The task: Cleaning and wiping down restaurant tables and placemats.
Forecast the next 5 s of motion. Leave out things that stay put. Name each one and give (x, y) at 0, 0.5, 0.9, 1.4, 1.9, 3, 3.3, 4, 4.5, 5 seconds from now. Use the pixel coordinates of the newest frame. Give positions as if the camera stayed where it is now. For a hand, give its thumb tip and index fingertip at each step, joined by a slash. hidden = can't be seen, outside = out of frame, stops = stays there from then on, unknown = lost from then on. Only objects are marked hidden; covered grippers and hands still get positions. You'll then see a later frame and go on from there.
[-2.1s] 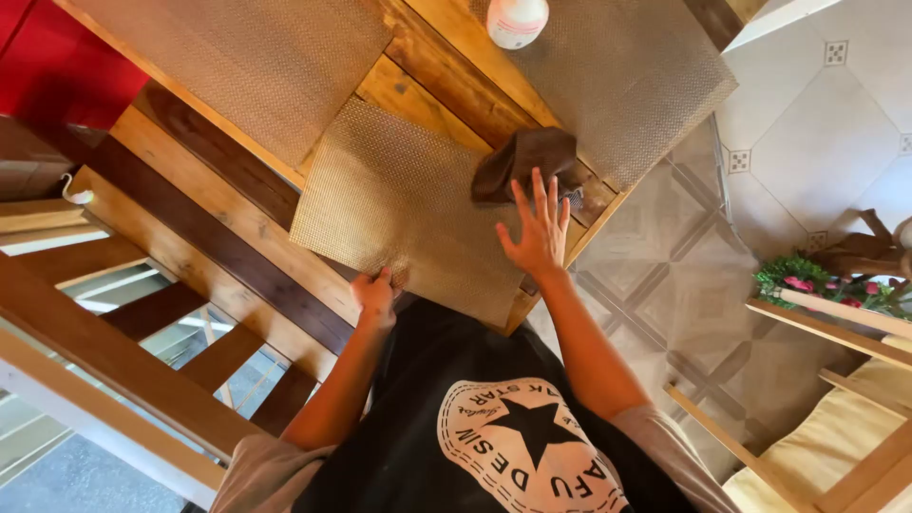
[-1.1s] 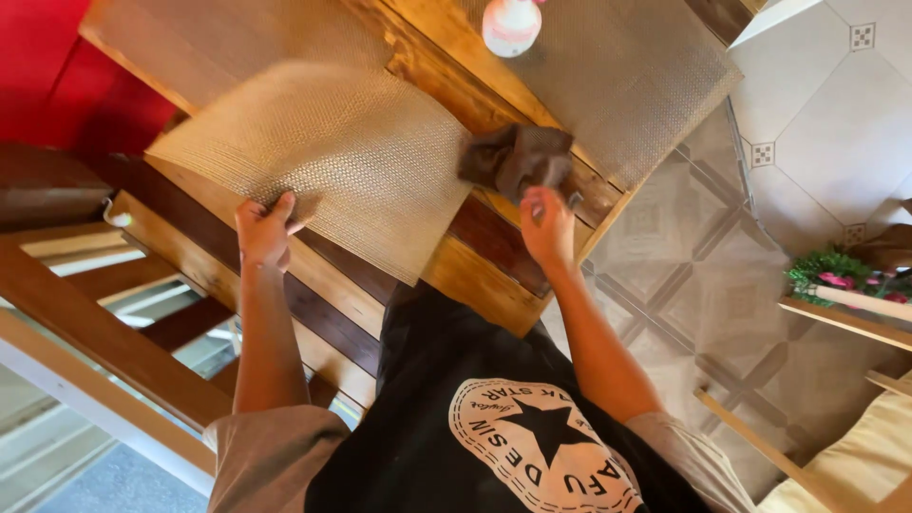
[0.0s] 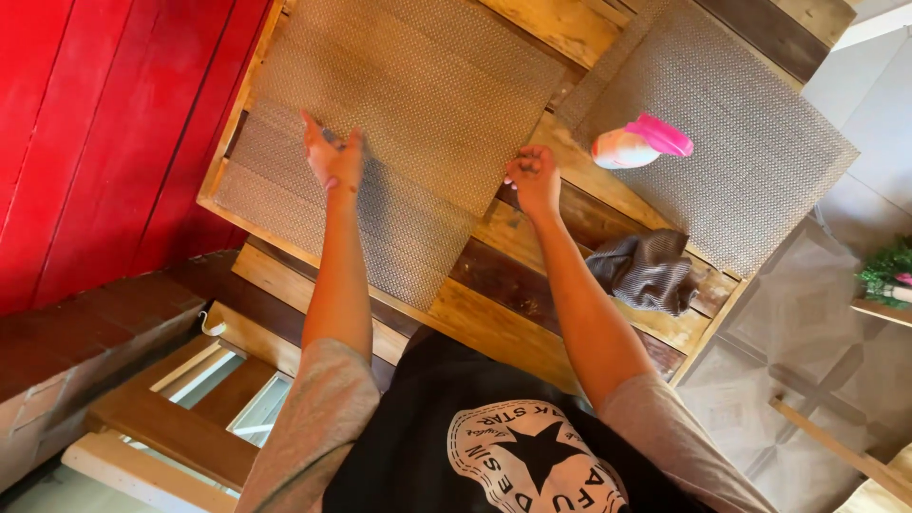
woven brown placemat: (406, 88) (412, 96) (411, 74) (417, 71) (419, 70) (479, 124) (479, 124) (479, 124) (479, 124) hidden
woven brown placemat: (720, 143) (720, 143) (720, 143) (720, 143) (720, 143) (720, 143) (720, 143) (620, 162) (643, 199) (608, 219)
dark brown cloth: (644, 271) (644, 271) (644, 271) (644, 271) (644, 271) (644, 271) (644, 271) (597, 269) (635, 312) (578, 379)
white spray bottle with pink trigger: (634, 144) (634, 144) (634, 144) (634, 144) (634, 144) (634, 144) (623, 195) (720, 303) (727, 334) (701, 351)
left hand: (358, 132)/(298, 108) (361, 101)/(329, 61) (398, 98)/(362, 57) (394, 95)/(355, 55) (388, 98)/(352, 60) (497, 159)/(505, 135) (552, 207)/(555, 189) (560, 220)/(570, 196) (568, 266)/(568, 238) (569, 352)/(560, 341)
right hand: (510, 165)/(521, 152) (514, 150)/(530, 126) (471, 151)/(487, 108) (466, 148)/(481, 107) (471, 145)/(482, 105) (576, 200)/(661, 193) (591, 151)/(609, 148) (673, 234)/(675, 227) (673, 275)/(666, 274) (673, 296)/(674, 293)

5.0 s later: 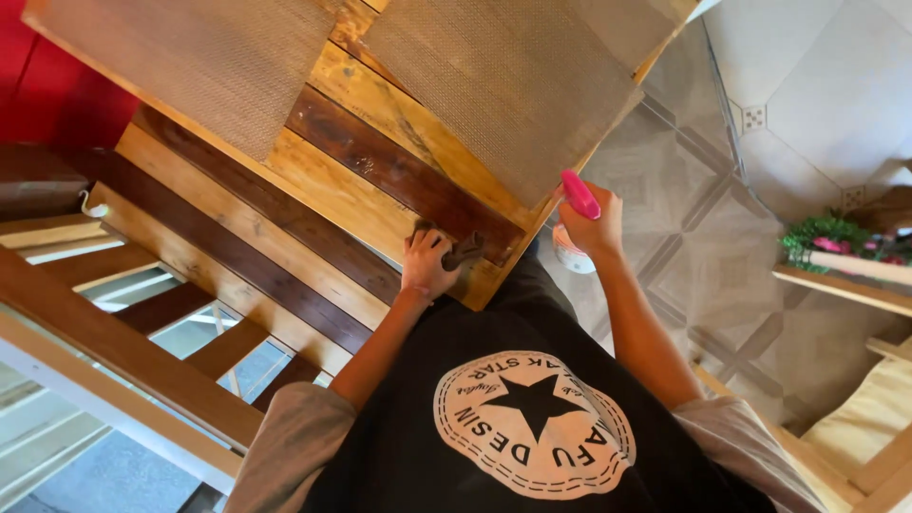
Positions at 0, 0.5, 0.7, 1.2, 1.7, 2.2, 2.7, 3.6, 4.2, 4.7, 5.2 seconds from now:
woven brown placemat: (499, 78) (470, 144) (472, 153) (490, 153) (484, 148) (497, 160) (497, 177) (466, 149) (485, 149) stops
dark brown cloth: (447, 248) (457, 288) (471, 290) (481, 311) (465, 312) (483, 312) (489, 285) (453, 235) (420, 238) (460, 235) (551, 294)
white spray bottle with pink trigger: (574, 228) (563, 265) (583, 253) (554, 207) (563, 165) (632, 52) (622, 46) stops
left hand: (460, 264)/(451, 251) (478, 280)/(469, 267) (492, 280)/(482, 240) (497, 295)/(491, 253) (487, 303)/(473, 270) (493, 300)/(467, 279) (485, 255)/(440, 265) (513, 238)/(430, 237) (513, 235)/(439, 232) (496, 226)/(455, 226) (476, 251)/(464, 246)
right hand: (561, 201)/(563, 199) (545, 245)/(546, 240) (572, 226)/(571, 217) (534, 180)/(534, 176) (541, 130)/(544, 127) (618, 25)/outside (620, 150)/(620, 133) (499, 235)/(492, 197) (450, 139)/(454, 106) (482, 207)/(484, 196) (520, 179)/(532, 151)

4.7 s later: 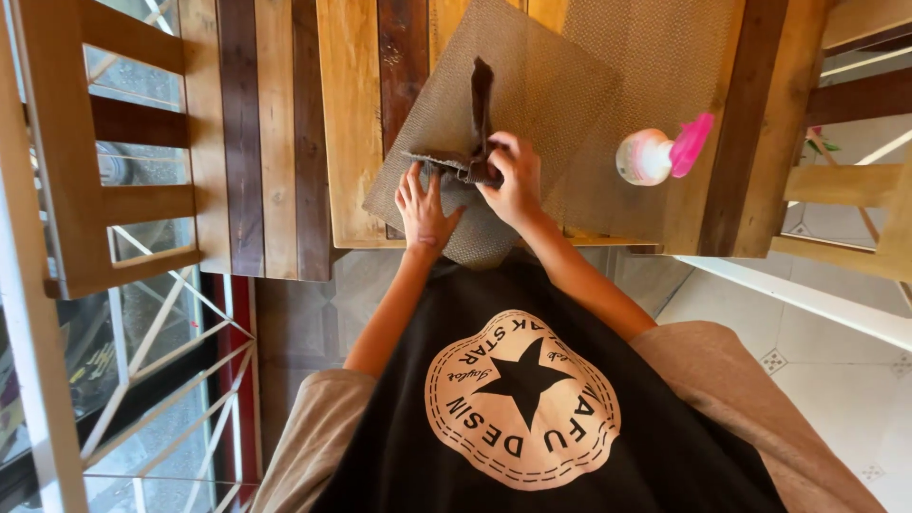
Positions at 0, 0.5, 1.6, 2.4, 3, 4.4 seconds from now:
dark brown cloth: (470, 150) (504, 177) (541, 92) (501, 173) (505, 169) (458, 176)
left hand: (464, 206)/(436, 171) (451, 189)/(448, 174) (435, 76)/(437, 59) (429, 196)/(427, 185) (419, 157)/(411, 139) (432, 218)/(415, 184)
right hand: (476, 175)/(489, 167) (539, 173)/(568, 162) (663, 38)/(671, 31) (586, 177)/(584, 171) (583, 136)/(604, 124) (448, 215)/(447, 193)

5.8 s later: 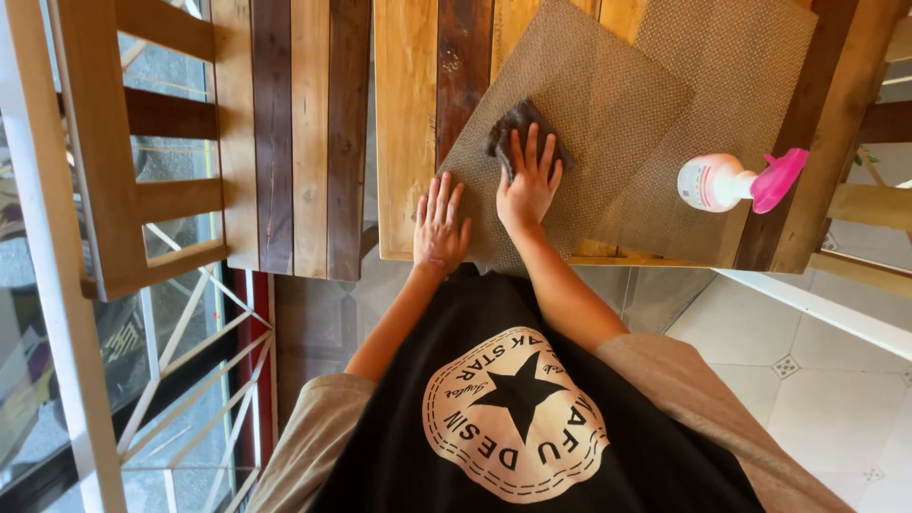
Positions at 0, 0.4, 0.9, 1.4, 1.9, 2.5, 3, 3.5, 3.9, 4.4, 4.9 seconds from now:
woven brown placemat: (559, 140) (559, 140) (559, 140) (559, 140) (559, 140) (559, 140) (570, 129) (545, 122) (541, 110) (542, 123) (542, 123)
dark brown cloth: (524, 138) (569, 145) (597, 102) (533, 142) (547, 73) (515, 146) (580, 38) (540, 21) (499, 147) (516, 101) (542, 61)
left hand: (470, 222)/(459, 183) (465, 223)/(455, 183) (488, 215)/(469, 167) (507, 208)/(479, 158) (511, 202)/(482, 153) (511, 206)/(479, 160) (512, 199)/(481, 150) (505, 195)/(464, 156) (508, 193)/(449, 149) (511, 235)/(450, 148) (514, 236)/(453, 147)
right hand: (504, 166)/(514, 131) (600, 156)/(577, 132) (567, 130)/(601, 100) (515, 177)/(519, 126) (535, 109)/(533, 51) (506, 189)/(492, 136) (563, 75)/(582, 14) (527, 60)/(521, 2) (497, 188)/(473, 137) (507, 143)/(496, 87) (523, 106)/(519, 45)

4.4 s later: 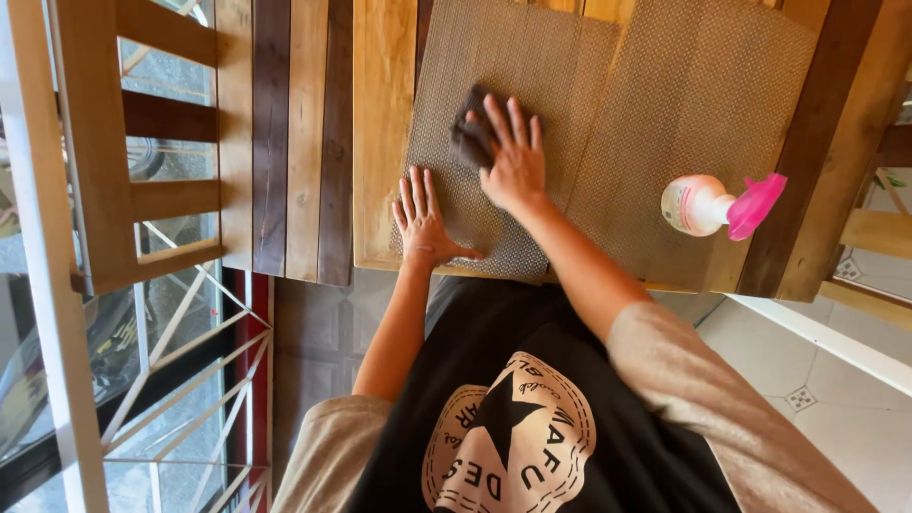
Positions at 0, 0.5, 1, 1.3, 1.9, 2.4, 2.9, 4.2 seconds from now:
dark brown cloth: (490, 125) (518, 85) (506, 162) (551, 69) (463, 176) (462, 251) (492, 166) (479, 239)
left hand: (482, 260)/(421, 170) (485, 262)/(425, 170) (484, 264)/(421, 176) (479, 270)/(425, 179) (460, 268)/(407, 178) (429, 254)/(448, 156) (413, 256)/(439, 149) (418, 257)/(443, 168)
right hand: (481, 166)/(468, 111) (499, 129)/(493, 69) (498, 201)/(497, 145) (532, 87)/(546, 34) (439, 202)/(449, 152) (439, 286)/(453, 234) (467, 197)/(488, 137) (444, 249)/(479, 211)

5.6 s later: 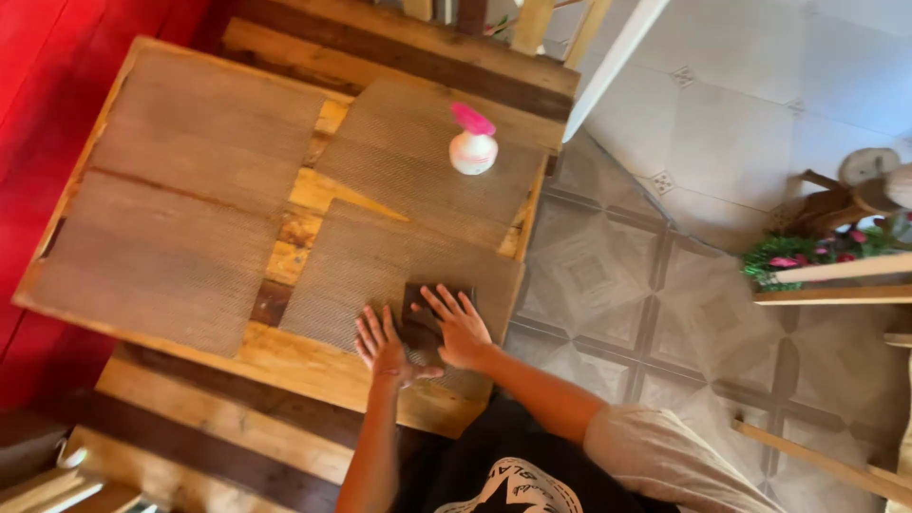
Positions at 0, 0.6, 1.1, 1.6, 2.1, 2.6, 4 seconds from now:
dark brown cloth: (435, 316) (433, 298) (462, 313) (387, 266) (455, 325) (448, 344) (418, 319)
left hand: (440, 375)/(377, 306) (462, 366)/(391, 304) (459, 361)/(388, 300) (465, 354)/(392, 300) (431, 363)/(381, 301) (360, 391)/(369, 299) (360, 383)/(351, 289)
right hand: (442, 346)/(415, 303) (446, 329)/(410, 292) (472, 345)/(436, 303) (393, 298)/(364, 263) (463, 360)/(435, 315) (440, 383)/(424, 330) (404, 344)/(407, 300)

